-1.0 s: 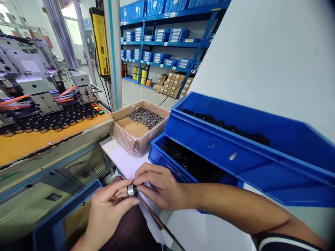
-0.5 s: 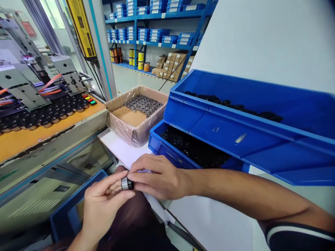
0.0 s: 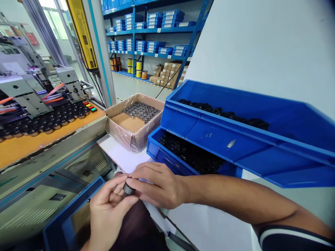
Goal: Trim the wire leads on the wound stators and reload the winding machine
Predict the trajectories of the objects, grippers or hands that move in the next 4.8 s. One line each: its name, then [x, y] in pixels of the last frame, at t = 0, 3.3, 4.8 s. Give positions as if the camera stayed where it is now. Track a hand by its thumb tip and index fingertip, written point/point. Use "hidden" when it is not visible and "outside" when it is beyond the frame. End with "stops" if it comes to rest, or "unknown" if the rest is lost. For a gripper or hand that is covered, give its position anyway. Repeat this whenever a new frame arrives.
left hand: [134, 192]/[128, 177] [141, 112]/[140, 112] [133, 193]/[127, 177]
right hand: [136, 193]/[130, 184] [167, 156]/[168, 162] [136, 190]/[133, 189]

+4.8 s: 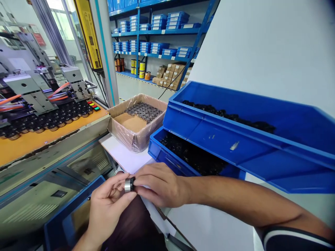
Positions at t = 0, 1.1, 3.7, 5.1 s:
black plastic end cap: [133, 184] [133, 191] hidden hidden
left hand: [134, 191]/[128, 175] [138, 202]/[131, 181] [137, 199]/[137, 181] [131, 192]/[128, 179]
right hand: [137, 188]/[134, 186] [137, 197]/[133, 189] unknown

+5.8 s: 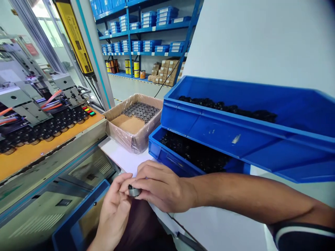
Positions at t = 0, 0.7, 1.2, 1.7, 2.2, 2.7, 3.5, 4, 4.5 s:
silver stator core: [135, 192] [129, 213] [9, 159] hidden hidden hidden hidden hidden hidden
silver stator core: hidden hidden hidden hidden hidden [123, 132] [117, 207] stops
left hand: [125, 198]/[130, 175] [141, 224]/[133, 205] [13, 159]/[13, 157] [119, 118]/[115, 114] [138, 116]/[134, 115] [127, 134]/[128, 129] [129, 213]/[119, 195] stops
right hand: [139, 195]/[133, 191] [135, 213]/[124, 208] [162, 150]/[162, 153] [173, 161]/[174, 162] [174, 152]/[172, 157] [170, 154]/[170, 160] [126, 208]/[115, 205] [130, 209]/[121, 204] [129, 210]/[122, 204]

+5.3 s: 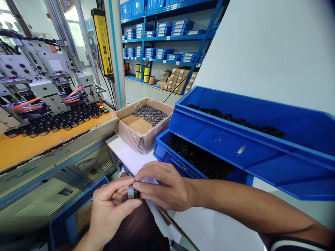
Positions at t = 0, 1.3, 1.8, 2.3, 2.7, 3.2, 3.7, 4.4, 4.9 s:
silver stator core: [131, 192] [123, 199] [130, 195] [122, 190] [132, 188] [135, 187] [140, 187] stops
black plastic end cap: [136, 192] [119, 200] [125, 196] hidden hidden hidden hidden hidden hidden
black plastic end cap: hidden hidden hidden [165, 127] [138, 189] [141, 186] [142, 183] [141, 181] [139, 181]
left hand: [140, 200]/[134, 179] [130, 209]/[126, 195] [141, 207]/[135, 189] [131, 201]/[127, 182] [141, 197]/[136, 179] [143, 196]/[137, 176] [145, 193]/[138, 176] [136, 182]/[138, 169] [135, 188]/[138, 178]

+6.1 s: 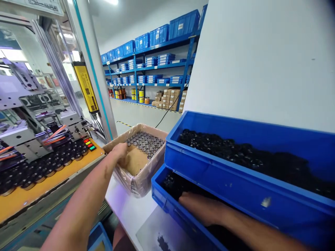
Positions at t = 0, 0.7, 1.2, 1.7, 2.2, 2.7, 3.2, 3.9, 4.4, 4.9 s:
black plastic end cap: hidden hidden [142, 230] outside outside outside outside hidden hidden hidden
left hand: [130, 151]/[128, 147] [137, 156]/[137, 155] outside outside outside outside outside outside outside outside

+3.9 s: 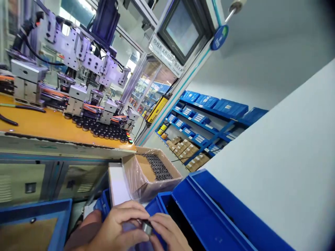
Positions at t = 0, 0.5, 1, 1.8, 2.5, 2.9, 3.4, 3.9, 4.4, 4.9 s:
silver stator core: [147, 228] [133, 217] [137, 213] [146, 221] [148, 226] outside hidden outside [74, 139] [73, 119]
black plastic end cap: hidden hidden hidden [153, 225] [156, 230] outside outside outside hidden hidden
left hand: [149, 240]/[150, 219] [132, 224]/[134, 216] [142, 230]/[141, 214] [145, 239]/[152, 216] [149, 246]/[152, 216] outside/[131, 245] unknown

